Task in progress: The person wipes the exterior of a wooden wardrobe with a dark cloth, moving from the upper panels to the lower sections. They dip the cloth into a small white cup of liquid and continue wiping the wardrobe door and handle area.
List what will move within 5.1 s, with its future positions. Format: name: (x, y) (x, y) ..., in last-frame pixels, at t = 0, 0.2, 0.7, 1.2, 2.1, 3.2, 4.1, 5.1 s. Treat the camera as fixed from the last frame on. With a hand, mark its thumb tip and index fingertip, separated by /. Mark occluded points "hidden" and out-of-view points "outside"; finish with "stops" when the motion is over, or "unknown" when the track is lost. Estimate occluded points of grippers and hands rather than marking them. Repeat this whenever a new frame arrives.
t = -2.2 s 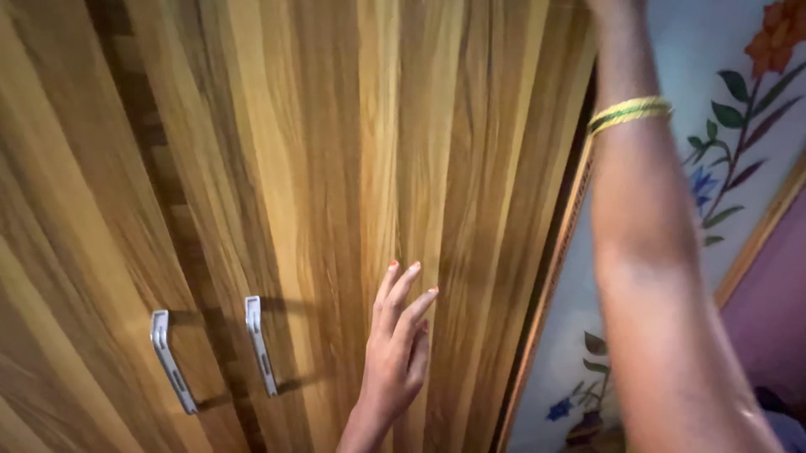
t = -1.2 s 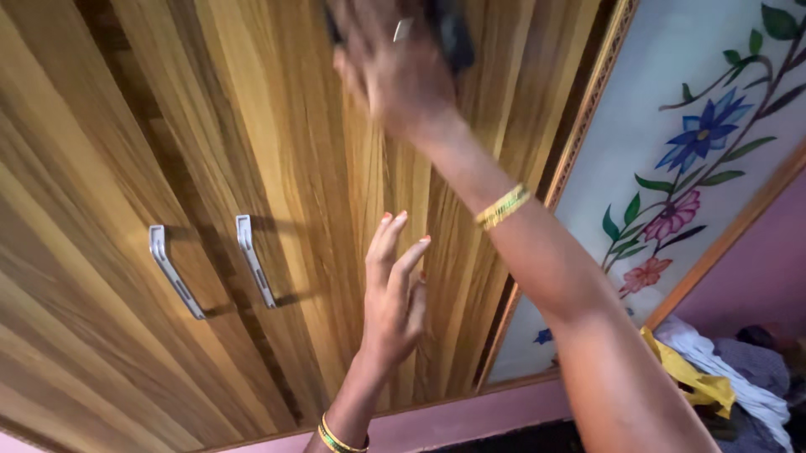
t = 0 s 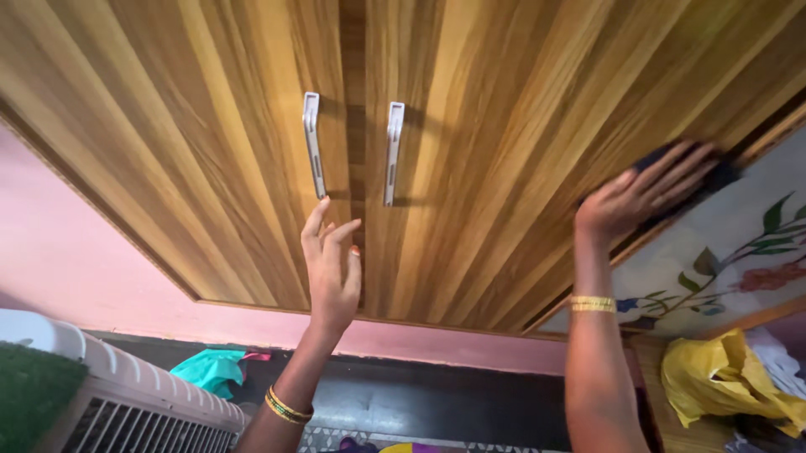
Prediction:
dark cloth: (674, 176) (641, 91) (534, 245) (433, 229) (438, 278) (334, 269) (223, 283) (230, 290)
left hand: (353, 251)/(357, 223) (369, 250)/(367, 220) (340, 279)/(342, 249) (352, 290)/(357, 263) (399, 308)/(391, 274) (309, 339)/(306, 312) (220, 355)/(219, 337) (251, 374)/(253, 363)
right hand: (638, 174)/(685, 150) (568, 98)/(613, 64) (506, 238)/(521, 215) (404, 239)/(402, 219) (431, 292)/(408, 275) (337, 270)/(307, 276) (230, 294)/(203, 291) (228, 304)/(210, 295)

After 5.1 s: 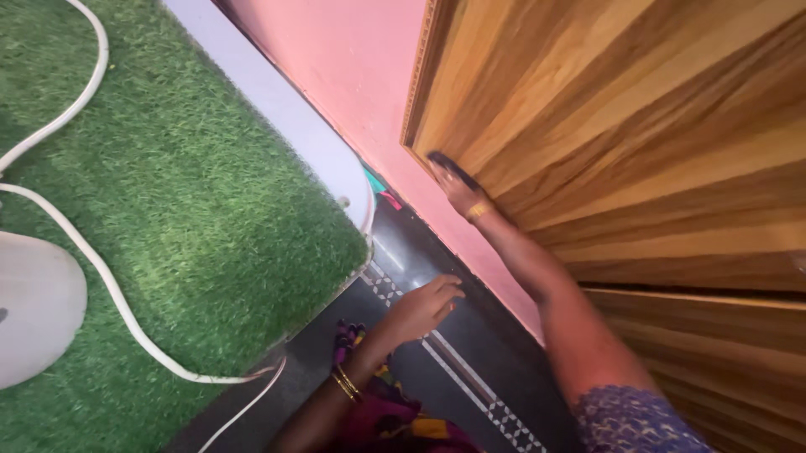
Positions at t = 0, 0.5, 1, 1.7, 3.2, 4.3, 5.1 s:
dark cloth: (453, 169) (618, 173) (564, 274) outside outside outside outside
small white cup: (32, 306) hidden hidden hidden hidden outside outside
left hand: (453, 305)/(459, 294) (506, 318)/(517, 307) (537, 405)/(542, 395) outside/(558, 446) outside outside outside
right hand: (442, 181)/(433, 159) (580, 193)/(588, 154) (554, 292)/(542, 269) (772, 436)/outside outside/(549, 444) outside outside

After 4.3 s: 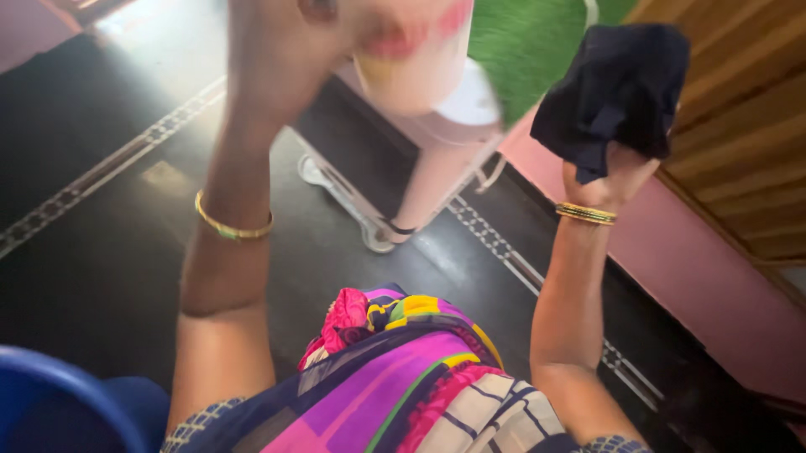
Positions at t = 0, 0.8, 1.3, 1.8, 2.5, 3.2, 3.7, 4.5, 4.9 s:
dark cloth: (613, 94) (187, 104) hidden hidden outside outside outside outside outside
small white cup: (413, 48) (153, 104) (73, 20) outside outside outside outside outside outside
left hand: (379, 30)/outside (162, 159)/(120, 132) (82, 58)/(46, 39) outside outside outside outside outside outside
right hand: (673, 104)/(650, 63) (199, 163)/(199, 157) (122, 82)/(127, 80) outside outside outside outside outside outside

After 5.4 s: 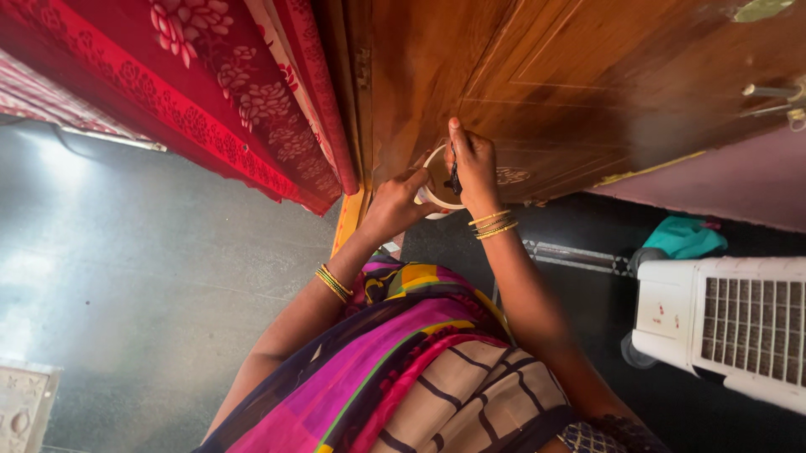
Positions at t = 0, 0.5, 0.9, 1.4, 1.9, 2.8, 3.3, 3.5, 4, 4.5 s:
dark cloth: (455, 176) (444, 186) (443, 167) (456, 181) (462, 167) (479, 167) (480, 193) (485, 195) (490, 208) (494, 221)
small white cup: (445, 180) (435, 178) (436, 184) (438, 188) (441, 200) (452, 199) (456, 215) (455, 221) (451, 226) (473, 232)
left hand: (445, 210)/(425, 185) (431, 209)/(417, 182) (429, 210)/(415, 183) (431, 218)/(423, 186) (437, 230)/(424, 202) (440, 225)/(429, 198) (451, 242)/(441, 211) (452, 249)/(443, 219) (449, 253)/(441, 224) (464, 255)/(456, 226)
right hand: (454, 123)/(452, 157) (455, 127)/(453, 160) (437, 153)/(439, 145) (464, 158)/(466, 151) (448, 155)/(445, 168) (485, 172)/(482, 142) (474, 176)/(467, 164) (483, 171)/(473, 190) (477, 181)/(468, 208) (485, 202)/(482, 196)

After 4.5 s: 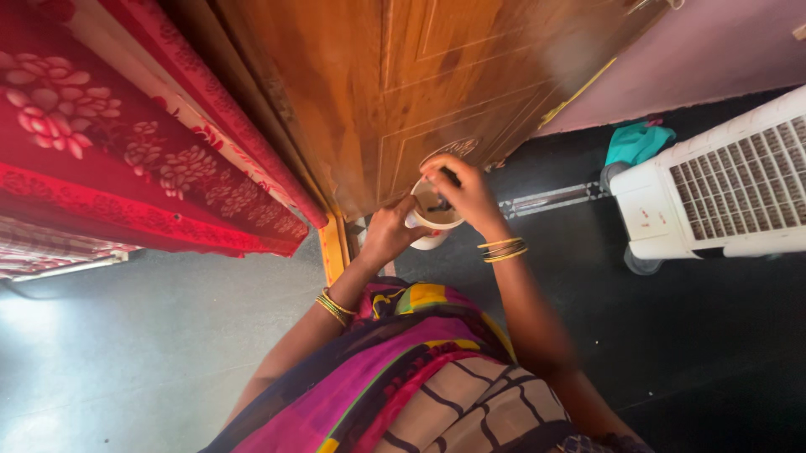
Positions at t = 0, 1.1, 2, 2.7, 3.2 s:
dark cloth: (447, 189) (660, 185) (764, 98) (727, 118) (672, 170)
small white cup: (435, 208) (603, 184) (700, 74) (699, 90) (644, 152)
left hand: (435, 232)/(416, 208) (601, 212)/(582, 190) (692, 103)/(676, 82) (699, 124)/(677, 100) (659, 178)/(632, 158)
right hand: (432, 174)/(427, 171) (648, 164)/(646, 157) (749, 81)/(739, 63) (710, 110)/(712, 101) (652, 169)/(649, 159)

